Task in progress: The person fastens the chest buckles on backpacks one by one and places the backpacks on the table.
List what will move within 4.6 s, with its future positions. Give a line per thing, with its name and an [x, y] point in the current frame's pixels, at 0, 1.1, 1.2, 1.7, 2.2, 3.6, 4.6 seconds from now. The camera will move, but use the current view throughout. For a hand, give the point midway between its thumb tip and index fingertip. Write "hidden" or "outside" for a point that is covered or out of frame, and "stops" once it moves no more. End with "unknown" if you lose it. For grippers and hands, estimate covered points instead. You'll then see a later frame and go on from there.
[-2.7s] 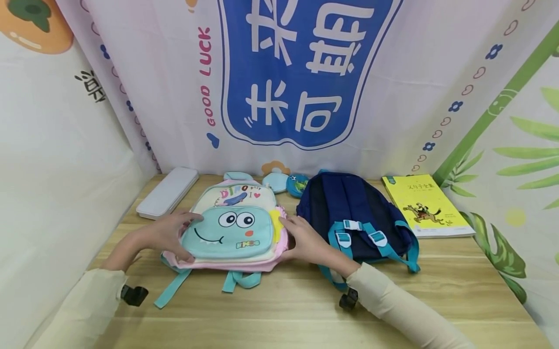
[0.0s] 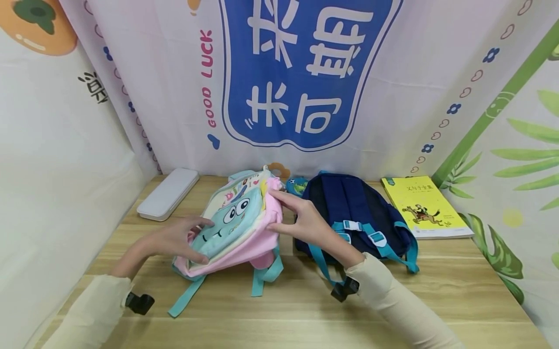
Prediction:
pink dinosaur backpack with teal straps: [236, 225] [263, 212] [267, 210] [275, 203] [264, 201] [257, 202] [244, 202]
left hand: [203, 241] [239, 231] [243, 230] [255, 227] [251, 224] [230, 160] [219, 164]
right hand: [261, 209] [276, 178] [276, 175] [265, 163] [239, 163] [229, 165] [231, 178]

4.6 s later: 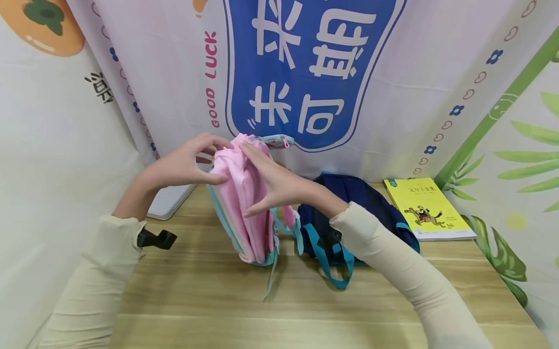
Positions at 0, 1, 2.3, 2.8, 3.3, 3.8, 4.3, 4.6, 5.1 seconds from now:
pink dinosaur backpack with teal straps: [246, 202] [238, 199] [228, 211] [230, 216] [232, 221] [233, 224] [235, 227] stops
left hand: [222, 164] [207, 170] [185, 190] [182, 202] [182, 215] [179, 229] [178, 240] [181, 244] [183, 246]
right hand: [234, 177] [263, 213] [253, 234] [254, 238] [256, 242] [257, 245] [258, 245] [262, 240] [262, 239]

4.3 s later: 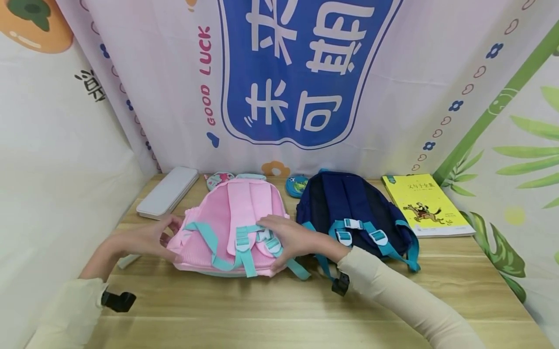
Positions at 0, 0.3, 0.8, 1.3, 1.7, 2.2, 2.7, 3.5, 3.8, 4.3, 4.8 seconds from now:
left hand: [174, 241] [177, 245] [179, 248] [177, 239] [194, 223] [234, 220] [249, 227] [249, 230] [247, 231] [248, 230] [252, 232]

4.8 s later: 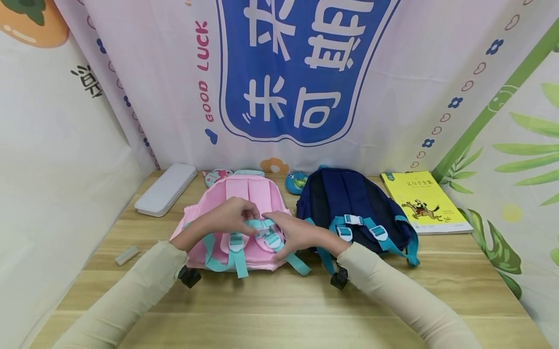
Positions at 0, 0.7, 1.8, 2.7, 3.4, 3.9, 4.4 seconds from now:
left hand: [250, 229] [242, 234] [243, 233] [229, 226] stops
right hand: [259, 236] [259, 236] [259, 236] [259, 242] [245, 239] [243, 238] [241, 238]

